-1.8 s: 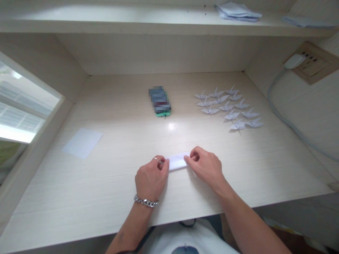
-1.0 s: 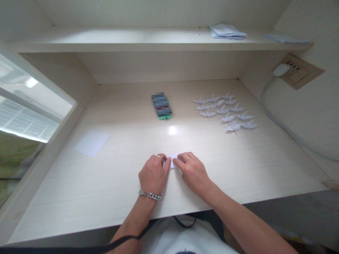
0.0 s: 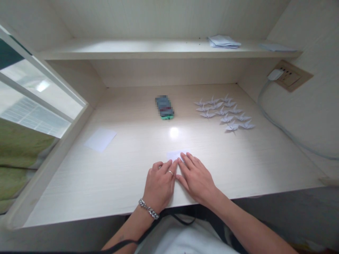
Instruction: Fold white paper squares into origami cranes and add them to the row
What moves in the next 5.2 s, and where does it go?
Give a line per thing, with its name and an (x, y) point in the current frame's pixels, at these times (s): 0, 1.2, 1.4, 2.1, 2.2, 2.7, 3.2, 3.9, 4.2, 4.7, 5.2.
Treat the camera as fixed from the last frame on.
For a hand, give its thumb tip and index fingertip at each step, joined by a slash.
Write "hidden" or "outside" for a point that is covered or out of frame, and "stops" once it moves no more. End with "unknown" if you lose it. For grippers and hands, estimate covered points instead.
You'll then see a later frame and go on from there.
white folded paper: (177, 156) (179, 158) (179, 158) (182, 157) (183, 157) (181, 157) (174, 144) (172, 146) (174, 153) stops
left hand: (175, 174)/(178, 162) (166, 179)/(169, 166) (166, 174)/(169, 165) (173, 165)/(173, 168) (175, 165)/(174, 168) (174, 154)/(174, 158) (165, 134)/(163, 142) (168, 140)/(166, 141) (172, 143)/(170, 146) (172, 143)/(168, 148) (171, 142)/(167, 150)
right hand: (178, 175)/(178, 159) (173, 179)/(173, 165) (173, 179)/(172, 165) (193, 171)/(191, 162) (193, 171)/(191, 162) (189, 157)/(188, 155) (180, 140)/(181, 143) (172, 141)/(176, 144) (171, 141)/(174, 144) (171, 140)/(172, 145) (171, 140)/(172, 145)

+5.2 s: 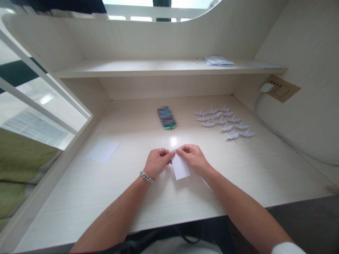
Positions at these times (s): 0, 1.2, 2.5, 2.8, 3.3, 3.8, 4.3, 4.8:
white folded paper: (180, 165) (181, 163) (176, 151) (176, 153) (175, 160) (173, 157) (174, 154) (175, 151)
left hand: (176, 152)/(172, 159) (175, 152)/(173, 155) (168, 145)/(165, 150) (164, 142)/(165, 148) (171, 149)/(168, 156) (169, 147)/(167, 155) (168, 144)/(166, 150) (171, 148)/(166, 150)
right hand: (176, 150)/(176, 155) (178, 146)/(179, 152) (179, 149)/(179, 153) (179, 150)/(180, 154) (177, 155)/(178, 159) (177, 153)/(179, 158) (180, 146)/(181, 153) (181, 144)/(183, 143)

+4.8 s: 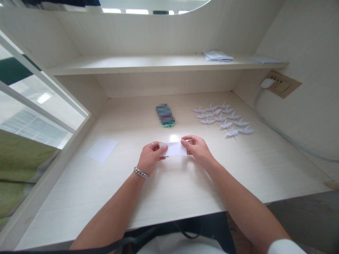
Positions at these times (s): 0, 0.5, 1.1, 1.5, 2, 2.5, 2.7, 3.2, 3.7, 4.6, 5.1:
white folded paper: (174, 149) (173, 155) (175, 160) (176, 160) (175, 161) (175, 161) (175, 160) (175, 160) (175, 161) (176, 162) (176, 151)
left hand: (169, 146)/(164, 148) (174, 149)/(171, 151) (174, 149)/(170, 154) (173, 149)/(170, 155) (173, 149)/(171, 156) (173, 149)/(169, 155) (173, 148)/(168, 154) (174, 148)/(168, 154) (173, 149)/(167, 155) (177, 155)/(173, 156) (172, 150)/(171, 153)
right hand: (180, 142)/(181, 141) (177, 147)/(177, 142) (174, 147)/(175, 150) (174, 147)/(175, 150) (174, 148)/(176, 152) (174, 147)/(174, 151) (174, 147)/(174, 151) (174, 147)/(174, 152) (174, 148)/(176, 152) (174, 147)/(175, 149) (181, 145)/(184, 146)

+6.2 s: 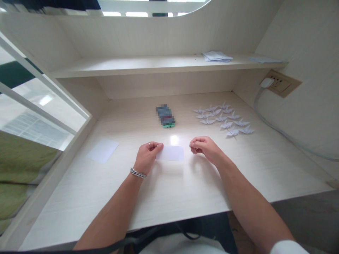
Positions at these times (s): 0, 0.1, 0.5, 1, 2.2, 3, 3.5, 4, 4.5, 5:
white folded paper: (171, 153) (172, 153) (176, 161) (181, 154) (175, 152) (170, 156) (167, 163) (170, 160) (170, 161) (170, 163)
left hand: (166, 146)/(163, 149) (166, 145)/(163, 149) (173, 156)/(173, 159) (169, 150)/(169, 152) (173, 151)/(170, 151) (175, 149)/(173, 148) (173, 154)/(173, 153) (174, 152)/(175, 151) (172, 153)/(174, 153) (174, 156)/(176, 156)
right hand: (188, 146)/(189, 149) (185, 146)/(185, 148) (180, 151)/(182, 154) (186, 145)/(189, 148) (182, 152)/(179, 146) (176, 150)/(175, 149) (180, 154)/(175, 149) (181, 152)/(178, 147) (180, 153)/(177, 149) (178, 153)/(175, 154)

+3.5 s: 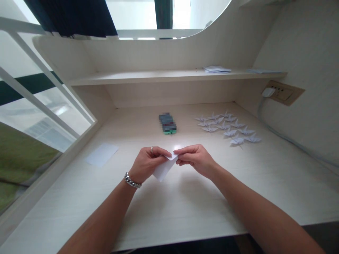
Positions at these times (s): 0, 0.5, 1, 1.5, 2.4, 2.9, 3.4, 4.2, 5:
right hand: (179, 157)/(174, 152) (180, 155)/(177, 151) (179, 156)/(176, 152) (177, 156)/(173, 158) (175, 158)/(173, 156) (173, 162)/(171, 157) (174, 160)/(174, 154) (174, 161)/(173, 155) (173, 161)/(173, 159)

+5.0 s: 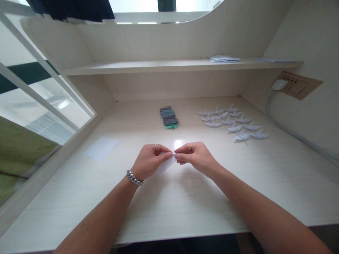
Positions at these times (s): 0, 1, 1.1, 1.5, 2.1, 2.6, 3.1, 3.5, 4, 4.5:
white folded paper: (166, 163) (167, 160) (167, 160) (168, 163) (169, 159) (169, 159) (162, 153) (168, 155) (172, 163) (161, 152)
left hand: (173, 154)/(173, 157) (173, 151)/(171, 156) (173, 151)/(171, 156) (174, 153)/(172, 157) (172, 149)/(171, 155) (172, 150)/(170, 155) (165, 146)/(163, 149) (170, 148)/(169, 153) (175, 154)/(175, 159) (164, 145)/(161, 148)
right hand: (174, 157)/(173, 155) (176, 152)/(176, 156) (176, 153)/(176, 156) (175, 153)/(176, 158) (178, 151)/(179, 155) (178, 152)/(179, 156) (185, 145)/(187, 149) (180, 151)/(182, 155) (179, 156)/(178, 161) (186, 150)/(186, 152)

